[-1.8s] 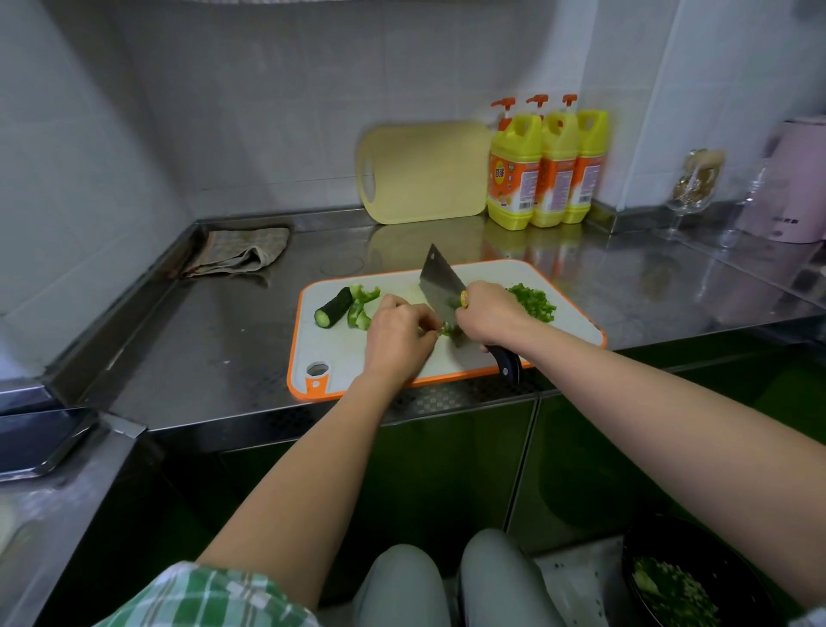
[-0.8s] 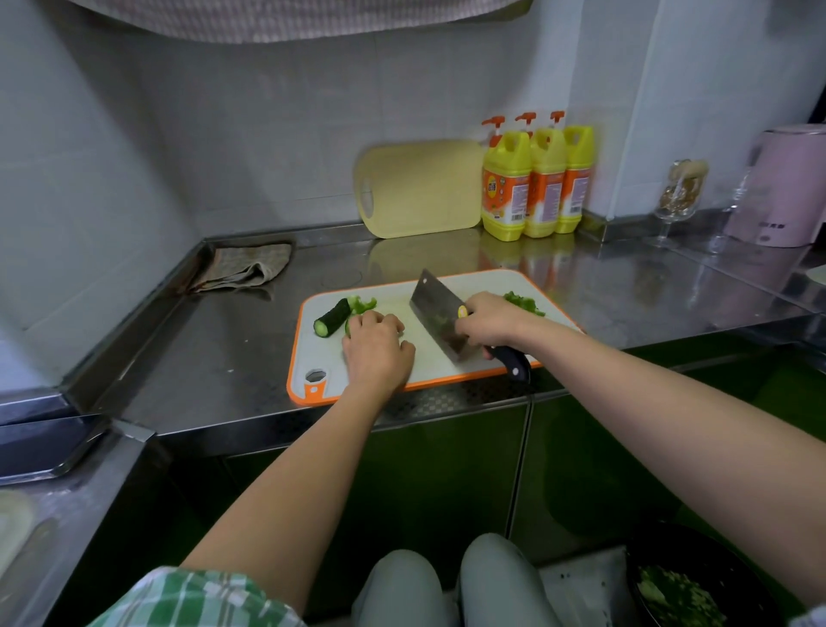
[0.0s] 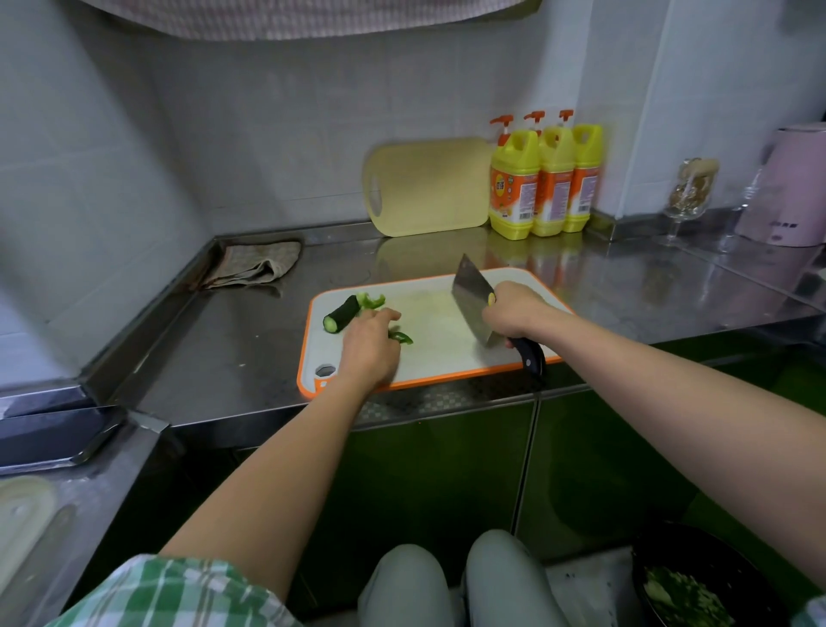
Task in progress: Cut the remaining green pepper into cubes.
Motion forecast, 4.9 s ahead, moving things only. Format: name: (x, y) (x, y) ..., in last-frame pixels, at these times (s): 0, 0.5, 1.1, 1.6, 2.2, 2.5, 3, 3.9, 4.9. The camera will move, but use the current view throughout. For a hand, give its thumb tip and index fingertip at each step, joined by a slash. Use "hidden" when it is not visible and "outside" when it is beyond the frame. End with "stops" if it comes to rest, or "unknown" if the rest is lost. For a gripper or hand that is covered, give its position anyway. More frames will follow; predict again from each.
steel cleaver with black handle: (483, 306) (459, 317) (456, 317) (459, 316) (467, 303) (461, 308) (459, 314) (456, 312) (454, 304)
green pepper strips: (398, 336) (412, 336) (421, 333) (416, 333) (441, 338) stops
left hand: (387, 339)/(396, 315) (421, 333)/(411, 322) (420, 325)/(402, 331) (413, 331)/(406, 316) (441, 341)/(441, 337) (435, 340)/(435, 337) stops
right hand: (497, 313)/(496, 321) (477, 325)/(478, 330) (470, 328)/(475, 332) (472, 329)/(476, 334) (482, 312)/(485, 318) (479, 316)/(481, 324) (475, 325)/(485, 332) (472, 320)/(479, 329) (472, 315)/(475, 321)

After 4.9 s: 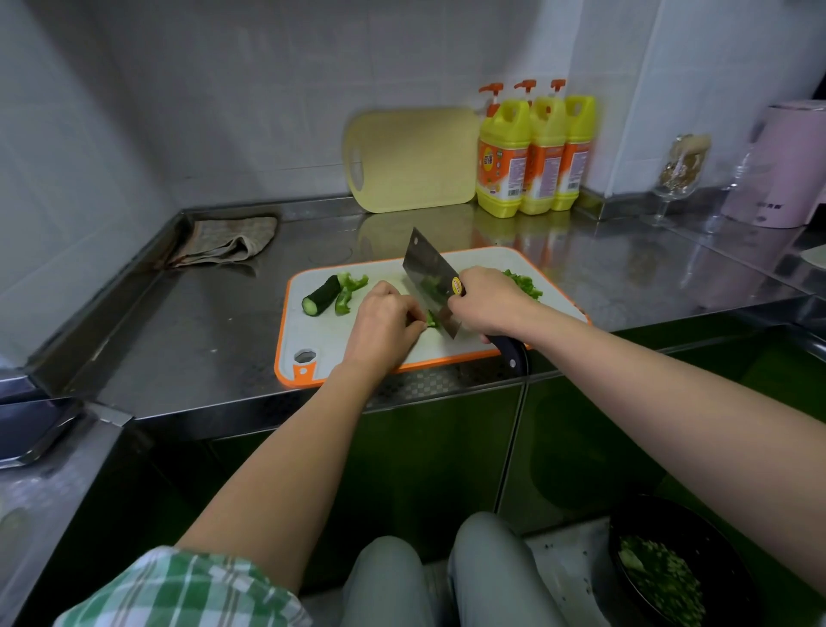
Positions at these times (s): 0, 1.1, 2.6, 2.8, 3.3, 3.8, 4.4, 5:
steel cleaver with black handle: (443, 286) (445, 289) (435, 303) (434, 285) (435, 298) (459, 275) (470, 288) (462, 288)
green pepper piece: hidden hidden (404, 321) (410, 324) (410, 324) (366, 316) (359, 316) (359, 316)
left hand: (421, 320)/(420, 316) (423, 317)/(417, 316) (396, 332)/(401, 306) (399, 328)/(408, 321) (401, 324)/(408, 319) (348, 318)/(356, 310) (425, 314)/(437, 290) (434, 316)/(445, 306)
right hand: (461, 297)/(465, 303) (463, 298)/(467, 306) (451, 310)/(458, 320) (454, 297)/(459, 306) (455, 302)/(459, 309) (474, 283)/(476, 295) (487, 293)/(489, 304) (483, 298)/(489, 304)

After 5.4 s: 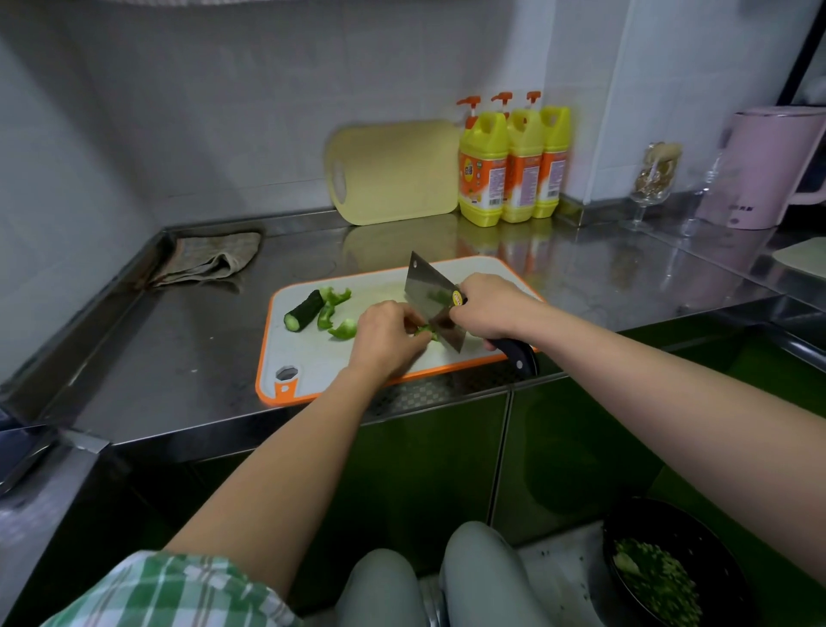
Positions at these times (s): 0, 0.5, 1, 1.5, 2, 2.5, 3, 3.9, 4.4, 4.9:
steel cleaver with black handle: (444, 303) (428, 305) (437, 302) (433, 292) (429, 305) (430, 303) (428, 308) (450, 287) (431, 308) (478, 304)
left hand: (427, 330)/(424, 325) (427, 330)/(424, 325) (425, 332)/(422, 330) (413, 333)/(421, 328) (414, 330)/(419, 328) (413, 333)/(416, 329) (412, 331)/(416, 327) (420, 326)/(423, 323) (378, 312)/(387, 302) (386, 315)/(397, 309)
right hand: (466, 308)/(469, 318) (445, 324)/(449, 320) (458, 308)/(461, 318) (452, 303)/(457, 312) (448, 314)/(453, 319) (452, 311)/(457, 321) (443, 316)/(452, 324) (457, 300)/(458, 311) (444, 312)/(450, 326) (496, 309)/(491, 316)

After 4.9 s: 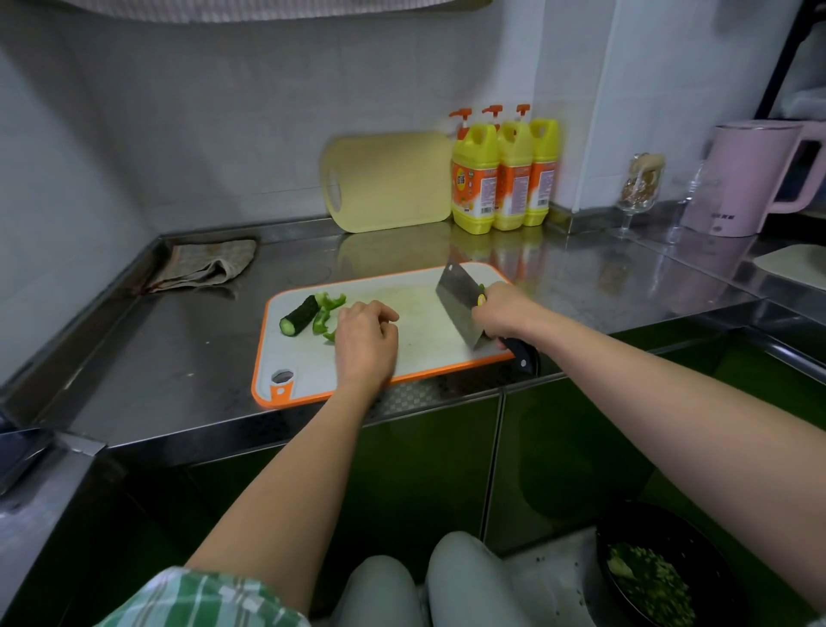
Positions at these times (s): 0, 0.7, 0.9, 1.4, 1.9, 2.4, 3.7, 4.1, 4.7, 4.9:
steel cleaver with black handle: (470, 308) (369, 301) (369, 310) (358, 318) (363, 318) (367, 325) (463, 307) (472, 306) (440, 311) (438, 310)
green pepper piece: (329, 336) hidden hidden hidden hidden hidden hidden (389, 337) (395, 334) (405, 333)
left hand: (380, 319)/(391, 313) (377, 306)/(385, 316) (351, 306)/(368, 320) (338, 309)/(351, 321) (346, 308)/(350, 319) (352, 308)/(352, 323) (349, 340)/(361, 330) (379, 337)/(387, 321) (387, 329)/(387, 324) (399, 327)/(395, 328)
right hand: (487, 313)/(482, 319) (393, 340)/(394, 325) (394, 302)/(388, 298) (386, 317)/(378, 311) (403, 313)/(408, 308) (431, 339)/(425, 342) (473, 312)/(474, 323) (483, 312)/(487, 324) (459, 323)/(463, 335) (457, 322)/(459, 333)

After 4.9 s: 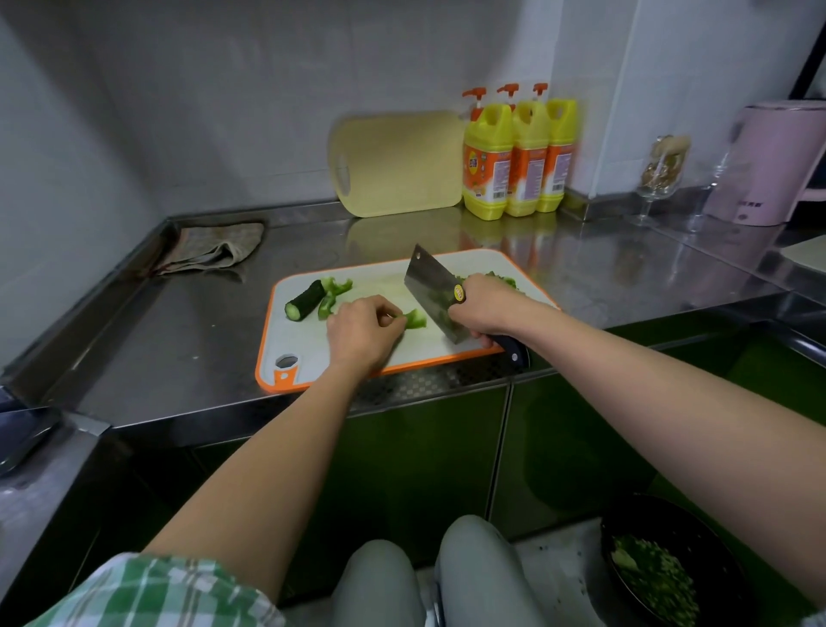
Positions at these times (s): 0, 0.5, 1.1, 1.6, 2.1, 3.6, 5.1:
steel cleaver with black handle: (445, 296) (429, 303) (418, 291) (418, 298) (403, 295) (400, 294) (415, 294)
left hand: (405, 313)/(402, 315) (391, 311)/(387, 300) (406, 319)/(399, 315) (405, 319)/(399, 319) (402, 323)/(403, 328) stops
right hand: (466, 309)/(466, 321) (449, 311)/(451, 322) (437, 302)/(444, 310) (435, 307)/(445, 315) (426, 318)/(428, 321) (422, 309)/(425, 315) (432, 311)/(436, 319)

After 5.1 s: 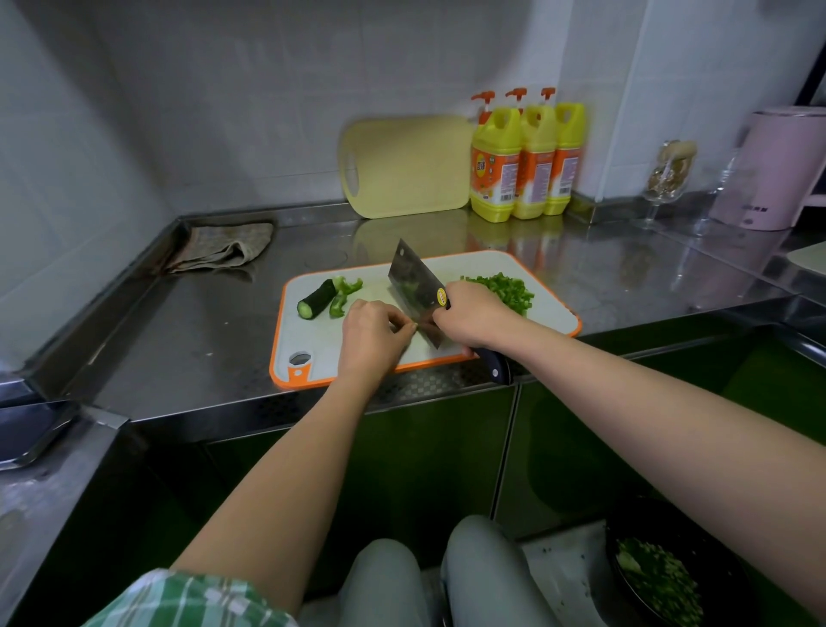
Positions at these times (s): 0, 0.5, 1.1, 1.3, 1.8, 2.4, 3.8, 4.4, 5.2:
steel cleaver with black handle: (427, 293) (420, 295) (420, 292) (434, 259) (466, 264) (461, 273) (434, 289) stops
left hand: (412, 323)/(410, 328) (412, 324)/(410, 328) (412, 319)/(409, 322) (418, 325)/(416, 324) (423, 334)/(439, 299) (431, 322)/(434, 316) (431, 325)/(427, 317) (428, 325)/(422, 320) (418, 323)/(419, 320)
right hand: (444, 311)/(449, 318) (440, 305)/(445, 314) (438, 308)/(441, 318) (447, 279)/(450, 288) (480, 282)/(479, 291) (476, 290)/(477, 298) (451, 306)/(454, 313) stops

